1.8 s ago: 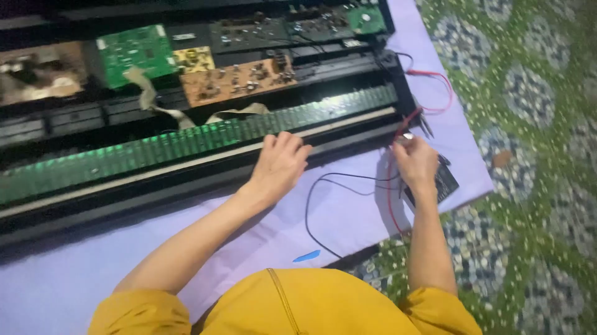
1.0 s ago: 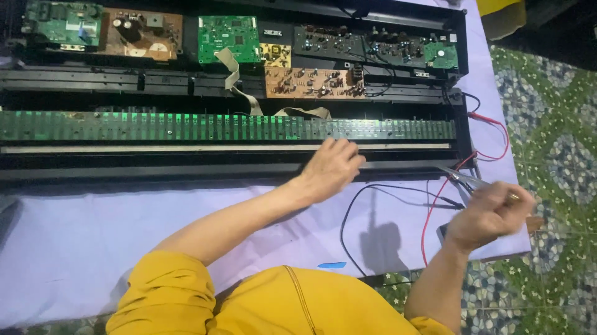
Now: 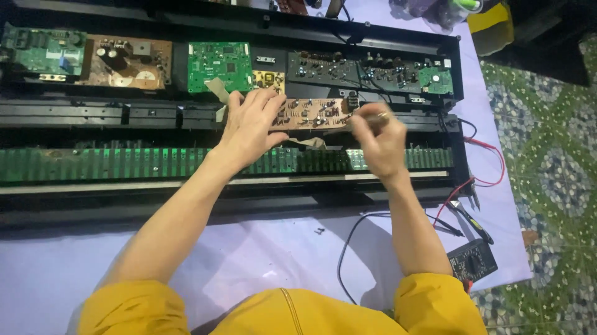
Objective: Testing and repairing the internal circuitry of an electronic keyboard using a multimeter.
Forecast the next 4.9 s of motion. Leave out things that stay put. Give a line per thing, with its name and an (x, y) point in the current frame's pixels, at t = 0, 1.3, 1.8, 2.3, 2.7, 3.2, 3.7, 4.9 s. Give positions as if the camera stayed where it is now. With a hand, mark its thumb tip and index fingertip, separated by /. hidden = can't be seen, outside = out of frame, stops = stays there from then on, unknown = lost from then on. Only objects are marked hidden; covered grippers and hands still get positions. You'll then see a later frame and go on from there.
clear-handled tester screwdriver: (359, 124) (334, 90) (339, 90) (337, 92) (338, 88) (360, 76) (367, 77) (366, 77)
right hand: (352, 117)/(352, 118) (325, 89)/(325, 85) (332, 91)/(331, 86) (331, 92)/(330, 86) (336, 87)/(340, 79) (381, 54)/(372, 61) (375, 58)/(371, 62) (366, 70)/(369, 68)

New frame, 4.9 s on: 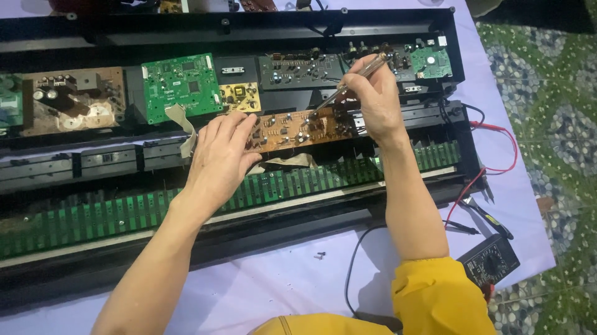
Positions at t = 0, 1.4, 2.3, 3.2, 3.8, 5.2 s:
clear-handled tester screwdriver: (349, 85) (347, 81) (348, 83) (331, 114) (327, 116) (326, 110)
right hand: (348, 76)/(351, 74) (343, 66)/(345, 74) (343, 71)/(345, 79) (327, 122)/(324, 115) (326, 126)/(319, 116) (326, 114)/(320, 110)

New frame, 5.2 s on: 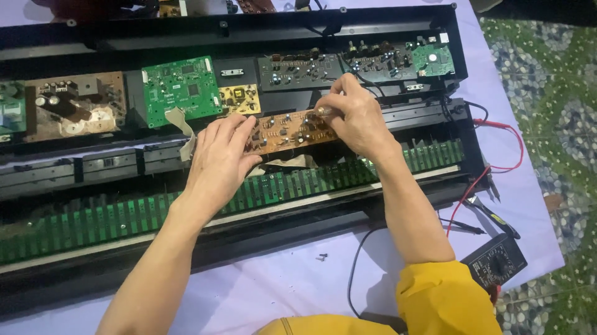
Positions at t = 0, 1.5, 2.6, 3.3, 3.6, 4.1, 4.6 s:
clear-handled tester screwdriver: (326, 111) (339, 97) (347, 128) (342, 140) (346, 132) stops
left hand: (259, 160)/(254, 122) (268, 163)/(254, 116) (270, 204)/(265, 179) (170, 228)/(157, 196) (172, 232)/(154, 196) (101, 245)/(75, 214) (41, 258)/(14, 227)
right hand: (325, 114)/(319, 111) (344, 107)/(344, 103) (325, 141)/(328, 109) (323, 144)/(324, 114) (328, 142)/(328, 113) stops

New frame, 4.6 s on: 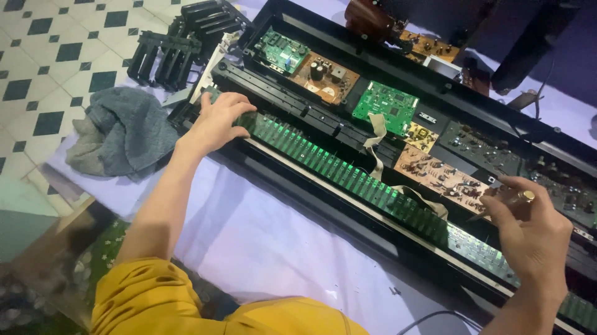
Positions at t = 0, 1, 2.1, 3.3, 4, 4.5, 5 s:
clear-handled tester screwdriver: (506, 203) (509, 206) (275, 83) (268, 91) (264, 94) (264, 95) (252, 91)
left hand: (247, 136)/(254, 112) (265, 139)/(270, 116) (268, 129)/(266, 113) (268, 130)/(261, 109) stops
right hand: (486, 202)/(503, 181) (493, 199)/(506, 188) (269, 67)/(271, 63) (263, 75)/(263, 70) (254, 81)/(254, 76) (257, 76)/(258, 75) (248, 58)/(249, 79)

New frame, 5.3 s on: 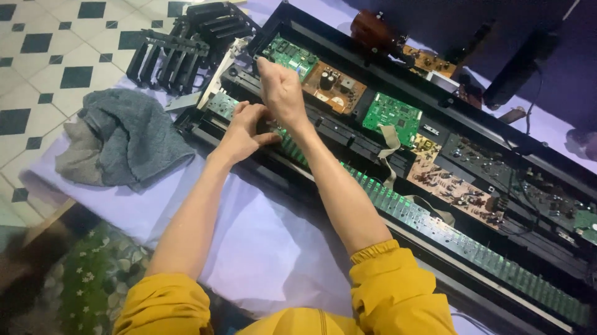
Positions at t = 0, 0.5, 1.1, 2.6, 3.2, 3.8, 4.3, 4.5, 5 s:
clear-handled tester screwdriver: (269, 95) (282, 103) hidden (285, 94) (270, 99) (274, 99) hidden hidden hidden
right hand: (260, 61)/(268, 96) (287, 57)/(282, 81) (265, 65)/(257, 73) (276, 57)/(277, 63) (254, 63)/(254, 91) (261, 59)/(265, 88) (253, 65)/(257, 95) (285, 51)/(286, 83) (255, 67)/(264, 96)

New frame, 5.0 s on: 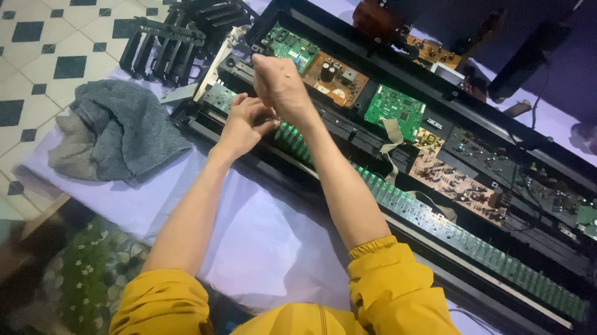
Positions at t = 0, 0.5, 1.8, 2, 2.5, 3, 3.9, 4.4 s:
clear-handled tester screwdriver: hidden (280, 99) (280, 103) (281, 104) (282, 105) (282, 106) (283, 107) (419, 190)
left hand: (279, 124)/(274, 122) (280, 124)/(279, 121) (276, 125)/(275, 122) (275, 126)/(274, 121) (277, 124)/(276, 122) (273, 123)/(268, 125) (275, 132)/(279, 119) (274, 147)/(280, 116)
right hand: (254, 58)/(264, 89) (261, 54)/(256, 81) (265, 62)/(264, 90) (256, 62)/(274, 98) (287, 51)/(282, 88) (278, 54)/(282, 91) (308, 52)/(292, 87) (484, 149)/(452, 179)

